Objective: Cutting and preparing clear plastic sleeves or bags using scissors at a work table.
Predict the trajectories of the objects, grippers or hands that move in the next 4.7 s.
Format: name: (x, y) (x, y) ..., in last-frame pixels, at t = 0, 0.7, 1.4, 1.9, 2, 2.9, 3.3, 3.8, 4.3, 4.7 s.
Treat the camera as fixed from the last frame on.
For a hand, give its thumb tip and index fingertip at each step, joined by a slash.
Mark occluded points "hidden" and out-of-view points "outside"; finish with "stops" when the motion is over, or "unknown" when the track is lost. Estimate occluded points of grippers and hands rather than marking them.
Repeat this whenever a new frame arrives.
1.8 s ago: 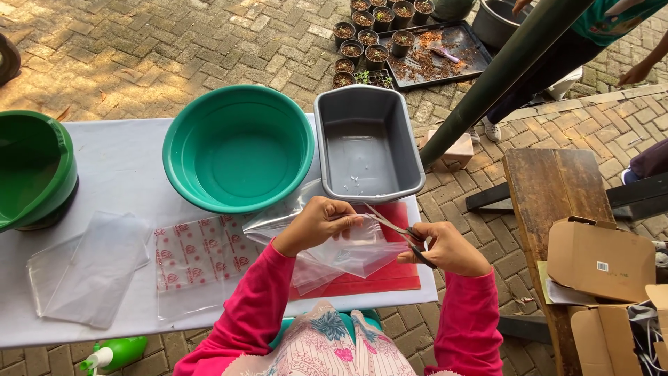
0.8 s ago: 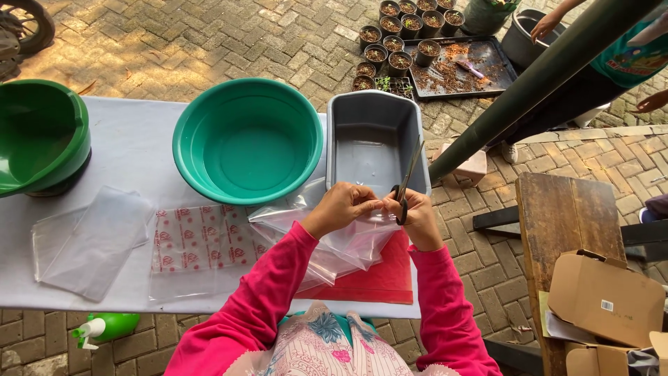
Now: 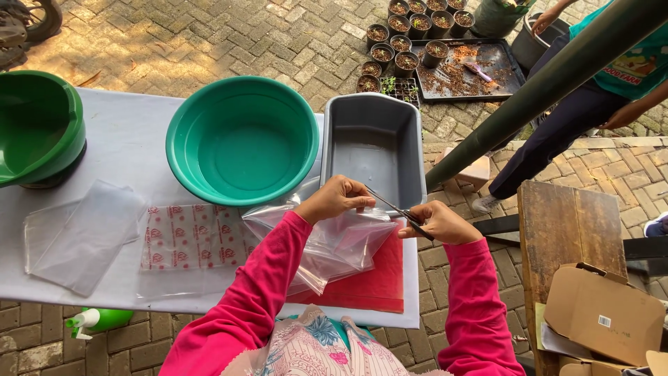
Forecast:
black-handled scissors: (399, 211) (401, 204) (421, 191) (398, 206) (394, 207) (392, 231) (398, 230) (394, 231) (428, 235) (406, 220)
clear plastic bag: (341, 238) (342, 233) (338, 227) (317, 188) (297, 184) (280, 219) (289, 220) (302, 226) (312, 223) (317, 227)
left hand: (373, 202)/(371, 206) (375, 189)/(377, 190) (368, 185)/(368, 189) (250, 159)/(260, 155) (217, 160)/(226, 157) (219, 196)/(228, 175) (233, 202)/(240, 178) (244, 212)/(252, 206) (253, 204)/(264, 191) (258, 213)/(266, 202)
right hand: (399, 235)/(404, 232) (399, 223)/(408, 226) (402, 199)/(402, 207) (380, 234)/(360, 222) (359, 235)/(349, 225) (361, 217)/(360, 213) (373, 225)/(381, 212) (377, 231)/(381, 223) (396, 227)/(403, 210) (394, 225)/(396, 218)

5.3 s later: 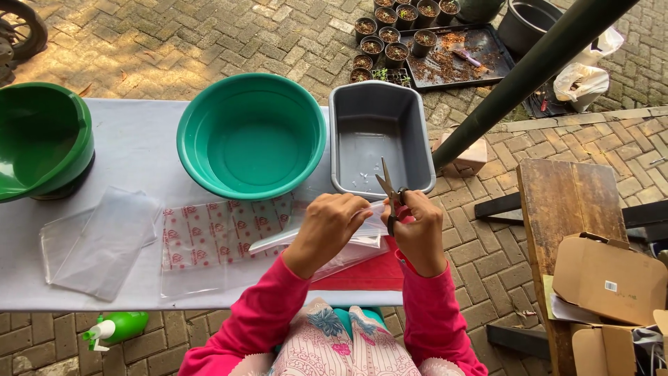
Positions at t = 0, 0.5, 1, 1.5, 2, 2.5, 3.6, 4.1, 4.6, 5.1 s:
black-handled scissors: (394, 196) (428, 192) (416, 180) (408, 188) (406, 185) (406, 186) (481, 178) (500, 182) (458, 190) (415, 186)
clear plastic bag: (355, 232) (359, 233) (363, 224) (364, 220) (362, 215) (362, 210) (393, 197) (396, 194) (365, 201) (375, 225)
left hand: (372, 213)/(365, 210) (374, 200)/(369, 199) (384, 186)/(379, 185) (381, 171)/(379, 175) (386, 168)/(385, 173) (384, 167)/(383, 170) (335, 174)/(336, 176) (336, 163)/(338, 155) (349, 175)/(353, 168) (379, 199)/(379, 192)
right hand: (389, 208)/(391, 202) (400, 203)/(400, 193) (398, 188)/(396, 186) (400, 209)/(418, 209) (400, 205)/(407, 202) (400, 201)/(399, 195) (450, 187)/(448, 192) (467, 191)/(466, 190) (433, 194)/(429, 187) (388, 200)/(385, 195)

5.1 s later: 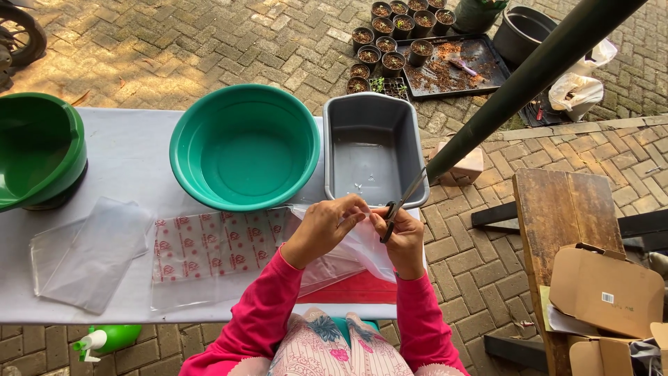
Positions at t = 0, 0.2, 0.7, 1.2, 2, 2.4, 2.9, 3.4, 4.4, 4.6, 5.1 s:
black-handled scissors: (401, 203) (401, 203) (402, 202) (380, 217) (388, 214) (387, 211) (383, 210) (385, 205) (374, 227) (376, 229) (387, 232)
clear plastic bag: (360, 242) (361, 244) (358, 254) (342, 266) (344, 262) (345, 260) (339, 253) (342, 250) (357, 253) (360, 264) (354, 259)
left hand: (363, 216)/(364, 209) (365, 215)/(364, 201) (367, 211)/(366, 207) (360, 207)/(360, 207) (370, 198)/(372, 198) (371, 196)/(372, 195) (365, 191)/(367, 191) (367, 188)/(366, 189) (354, 228)/(349, 216) (356, 242)/(347, 235) (350, 239)/(347, 236)
right hand: (373, 217)/(371, 211) (372, 216)/(371, 214) (377, 212)/(373, 213) (377, 247)/(390, 245) (383, 236)/(400, 239) (383, 234)/(399, 238) (377, 225)/(383, 231) (378, 220)/(387, 233) (371, 247)/(374, 247) (372, 249)/(378, 250) (376, 248)/(381, 252)

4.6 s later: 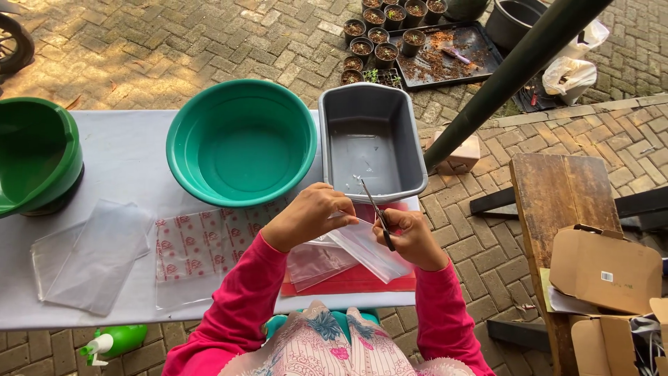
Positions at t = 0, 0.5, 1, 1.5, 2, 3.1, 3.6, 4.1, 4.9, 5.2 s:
black-handled scissors: (377, 211) (389, 213) (391, 229) (384, 232) (384, 232) (388, 231) (392, 227) (376, 222) (375, 210) (376, 202)
clear plastic bag: (363, 245) (357, 240) (358, 243) (358, 246) (359, 243) (356, 239) (347, 219) (347, 215) (352, 211) (348, 206)
left hand: (358, 223)/(349, 217) (352, 220)/(349, 217) (349, 222)/(346, 219) (357, 229)/(350, 227) (356, 228)/(351, 225) (354, 224)/(351, 221) (341, 205)/(342, 205) (347, 204)/(353, 203) (357, 195)/(361, 196) (356, 186)/(358, 187)
right hand: (374, 231)/(380, 232) (378, 229)/(383, 233) (406, 256)/(431, 235) (400, 260)/(415, 238) (400, 261)/(425, 241) (399, 257)/(426, 244) (397, 258)/(423, 251) (373, 248)/(394, 241) (367, 231)/(397, 234) (368, 221)/(398, 226)

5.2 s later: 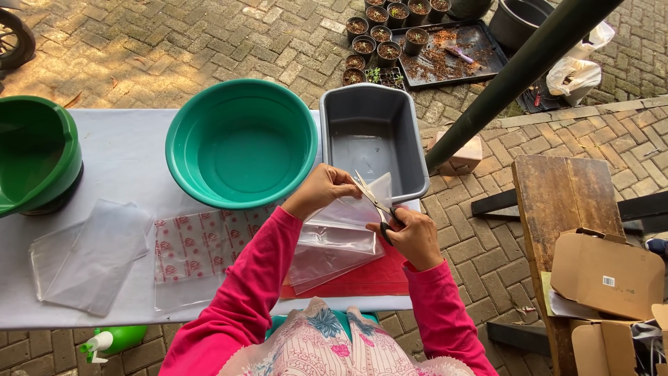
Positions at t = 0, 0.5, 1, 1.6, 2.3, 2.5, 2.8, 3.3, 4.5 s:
black-handled scissors: (378, 206) (374, 199) (418, 200) (428, 199) (475, 217) (452, 216) (422, 215) (410, 226) (388, 218)
clear plastic bag: (350, 210) (348, 208) (353, 201) (346, 184) (353, 215) (349, 240) (366, 241) (353, 239) (348, 234)
left hand: (358, 189)/(360, 191) (356, 184)/(358, 184) (354, 179)/(355, 180) (316, 160)/(321, 161) (309, 183)/(307, 180) (334, 206)/(327, 176) (373, 233)/(376, 213) (343, 234)/(347, 231) (374, 208)/(375, 206)
right hand: (370, 225)/(401, 231) (366, 219)/(394, 226) (400, 198)/(400, 205) (403, 208)/(397, 205) (431, 226)/(429, 225) (420, 223)/(420, 218) (390, 226)/(390, 221) (378, 231)/(379, 223) (380, 244)/(398, 245)

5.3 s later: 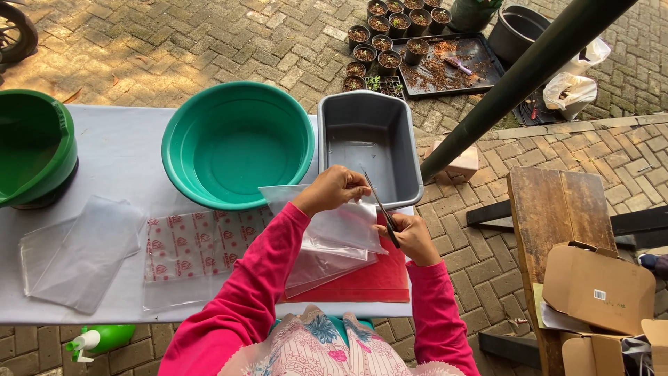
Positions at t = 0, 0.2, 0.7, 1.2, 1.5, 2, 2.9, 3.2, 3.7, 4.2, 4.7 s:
black-handled scissors: (383, 211) (383, 207) (403, 204) (431, 209) (452, 207) (454, 219) (382, 225) (376, 224) (374, 223) (363, 226) (365, 221)
clear plastic bag: (336, 221) (337, 219) (340, 220) (349, 228) (353, 214) (356, 215) (333, 247) (338, 255) (325, 260) (320, 264) (326, 258)
left hand: (369, 193)/(368, 192) (367, 188)/(368, 189) (374, 188)/(372, 188) (329, 202)/(318, 195) (287, 189)/(283, 178) (291, 189)/(285, 180) (329, 231)/(333, 220) (332, 237)/(339, 223) (341, 229)/(339, 223) (339, 217)/(341, 215) (350, 209)/(353, 206)
right hand: (375, 227)/(385, 236) (377, 224)/(386, 233) (391, 207)/(385, 209) (403, 218)/(402, 220) (418, 219)/(412, 222) (418, 228)/(412, 232) (358, 236)/(353, 230) (349, 236)/(348, 234) (352, 231)/(349, 230) (352, 249)/(363, 250) (355, 245)/(373, 249)

